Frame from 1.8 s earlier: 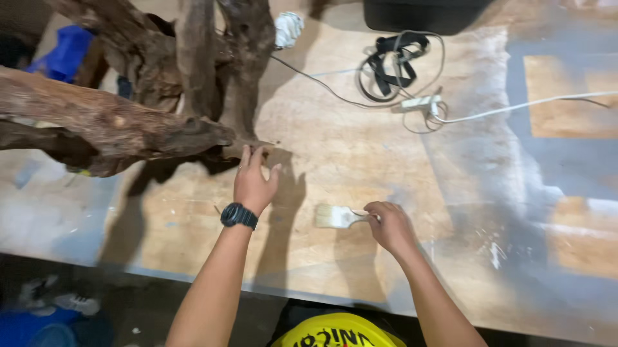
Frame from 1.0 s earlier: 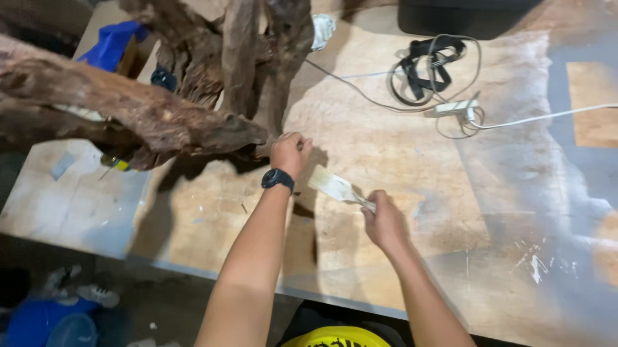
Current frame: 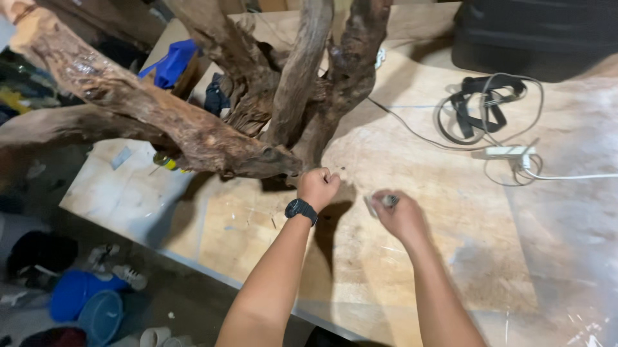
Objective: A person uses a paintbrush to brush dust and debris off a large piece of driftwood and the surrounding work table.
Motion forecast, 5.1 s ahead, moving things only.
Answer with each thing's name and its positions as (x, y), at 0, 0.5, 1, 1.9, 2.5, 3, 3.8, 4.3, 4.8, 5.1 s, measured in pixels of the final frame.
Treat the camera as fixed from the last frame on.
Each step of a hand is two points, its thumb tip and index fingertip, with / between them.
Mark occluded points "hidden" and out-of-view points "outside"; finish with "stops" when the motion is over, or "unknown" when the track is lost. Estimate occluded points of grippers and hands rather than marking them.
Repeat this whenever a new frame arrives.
white-bristled paintbrush: (379, 203) (327, 156) (306, 143) (306, 154) (358, 158) (334, 164) (341, 145) (360, 117) (357, 106) (356, 104)
right hand: (373, 209)/(375, 202) (324, 163)/(320, 158) (306, 159)/(300, 145) (310, 161)/(303, 152) (356, 153)/(357, 147) (337, 166)/(340, 158) (334, 143)/(334, 133) (351, 121)/(354, 112) stops

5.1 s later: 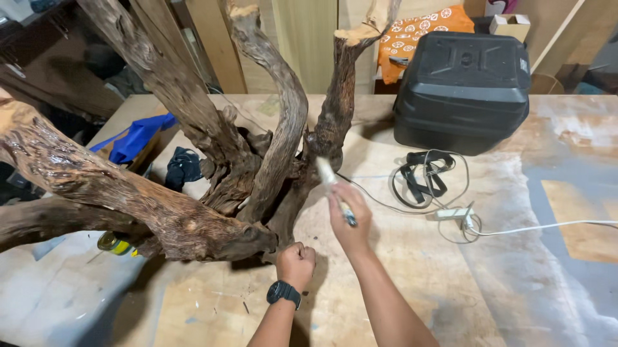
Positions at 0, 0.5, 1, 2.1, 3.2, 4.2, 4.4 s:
white-bristled paintbrush: (332, 185) (336, 179) (348, 173) (359, 147) (369, 172) (304, 159) (269, 199)
right hand: (328, 200)/(328, 188) (331, 198)/(334, 186) (349, 182)/(356, 180) (361, 149)/(358, 150) (370, 175)/(373, 167) (305, 178)/(305, 164) (269, 209)/(270, 195)

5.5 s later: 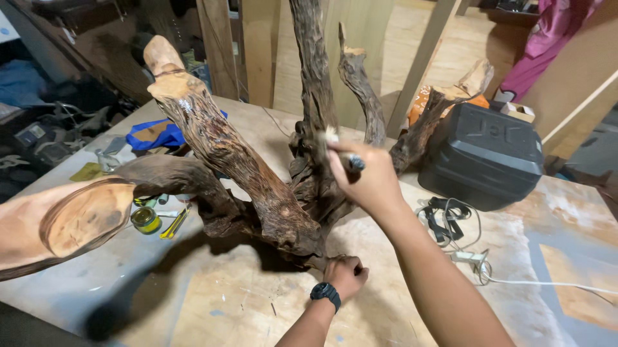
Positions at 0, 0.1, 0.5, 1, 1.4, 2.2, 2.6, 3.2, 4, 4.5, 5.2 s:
white-bristled paintbrush: (337, 147) (327, 114) (323, 151) (310, 165) (325, 224) (218, 206) (193, 200) (212, 149) (218, 188) (210, 211) (217, 247)
left hand: (371, 271)/(362, 275) (370, 271)/(361, 276) (369, 274)/(362, 281) (362, 287)/(365, 277) (346, 337)/(343, 341) outside outside (252, 316)/(258, 312) (261, 329)/(265, 328) (247, 338)/(252, 338) outside/(231, 345)
right hand: (331, 162)/(327, 151) (321, 140)/(321, 122) (316, 159)/(314, 151) (313, 176)/(312, 154) (326, 237)/(325, 237) (228, 242)/(231, 212) (201, 224)/(201, 195) (212, 167)/(201, 150) (225, 204)/(221, 193) (210, 232)/(208, 221) (215, 269)/(210, 260)

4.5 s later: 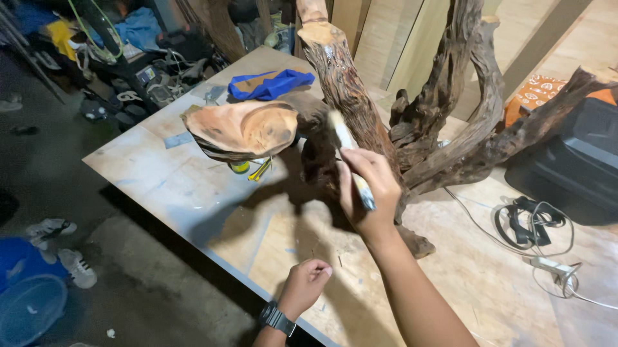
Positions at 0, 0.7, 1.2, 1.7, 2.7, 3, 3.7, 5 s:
white-bristled paintbrush: (348, 149) (319, 190) (326, 195) (328, 224) (357, 229) (354, 245) (372, 245) (350, 232)
left hand: (330, 276)/(333, 277) (310, 279)/(313, 278) (310, 290)/(314, 290) (306, 296)/(309, 295) (335, 302)/(337, 301) (333, 301)/(336, 301) (337, 301)/(338, 304) (327, 309)/(328, 310)
right hand: (344, 168)/(344, 158) (314, 209)/(311, 200) (319, 210)/(318, 201) (324, 240)/(325, 234) (350, 228)/(349, 221) (353, 263)/(347, 249) (361, 258)/(360, 255) (336, 256)/(340, 241)

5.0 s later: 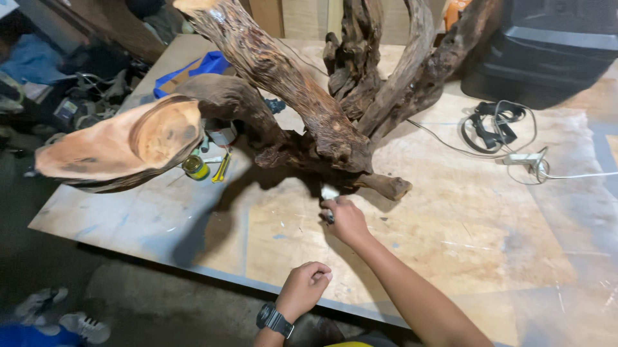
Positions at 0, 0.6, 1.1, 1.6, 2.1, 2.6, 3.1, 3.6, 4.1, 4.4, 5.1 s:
white-bristled paintbrush: (329, 200) (353, 216) (389, 211) (440, 220) (383, 243) (328, 230) (331, 203) (276, 219) (324, 204) (305, 277) (359, 209)
left hand: (329, 281)/(331, 280) (342, 277)/(344, 277) (348, 280)/(351, 279) (352, 284)/(353, 283) (356, 285)/(357, 286) (335, 293)/(334, 298) (336, 310)/(335, 306) (329, 320)/(327, 316) (327, 331)/(326, 329) (366, 335)/(358, 327) (391, 324)/(379, 311)
right hand: (323, 227)/(323, 211) (352, 232)/(350, 223) (381, 232)/(380, 225) (447, 235)/(452, 224) (386, 255)/(382, 245) (331, 245)/(324, 240) (323, 206)/(324, 197) (276, 234)/(273, 219) (321, 205)/(322, 198) (306, 289)/(305, 294) (359, 221)/(354, 209)

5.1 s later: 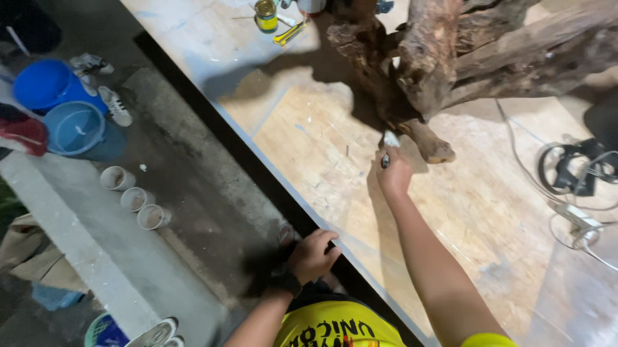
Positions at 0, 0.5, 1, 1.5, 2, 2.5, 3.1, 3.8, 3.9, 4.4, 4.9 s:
white-bristled paintbrush: (388, 147) (398, 168) (409, 177) (448, 187) (428, 191) (391, 152) (364, 105) (253, 146) (268, 116) (234, 145) (251, 205)
left hand: (344, 251)/(341, 237) (353, 272)/(350, 265) (366, 275)/(362, 265) (369, 273)/(372, 269) (347, 275)/(351, 269) (310, 270)/(310, 255) (298, 259)/(296, 244) (299, 263)/(294, 252) (298, 258)/(294, 250) (304, 252)/(300, 242) (251, 224)/(265, 217)
right hand: (380, 158)/(384, 145) (395, 186)/(396, 176) (402, 193)/(409, 188) (442, 191)/(445, 186) (418, 196)/(425, 190) (384, 160)/(387, 149) (358, 103)/(362, 110) (265, 158)/(256, 151) (280, 133)/(268, 125) (247, 157)/(238, 152) (260, 223)/(256, 217)

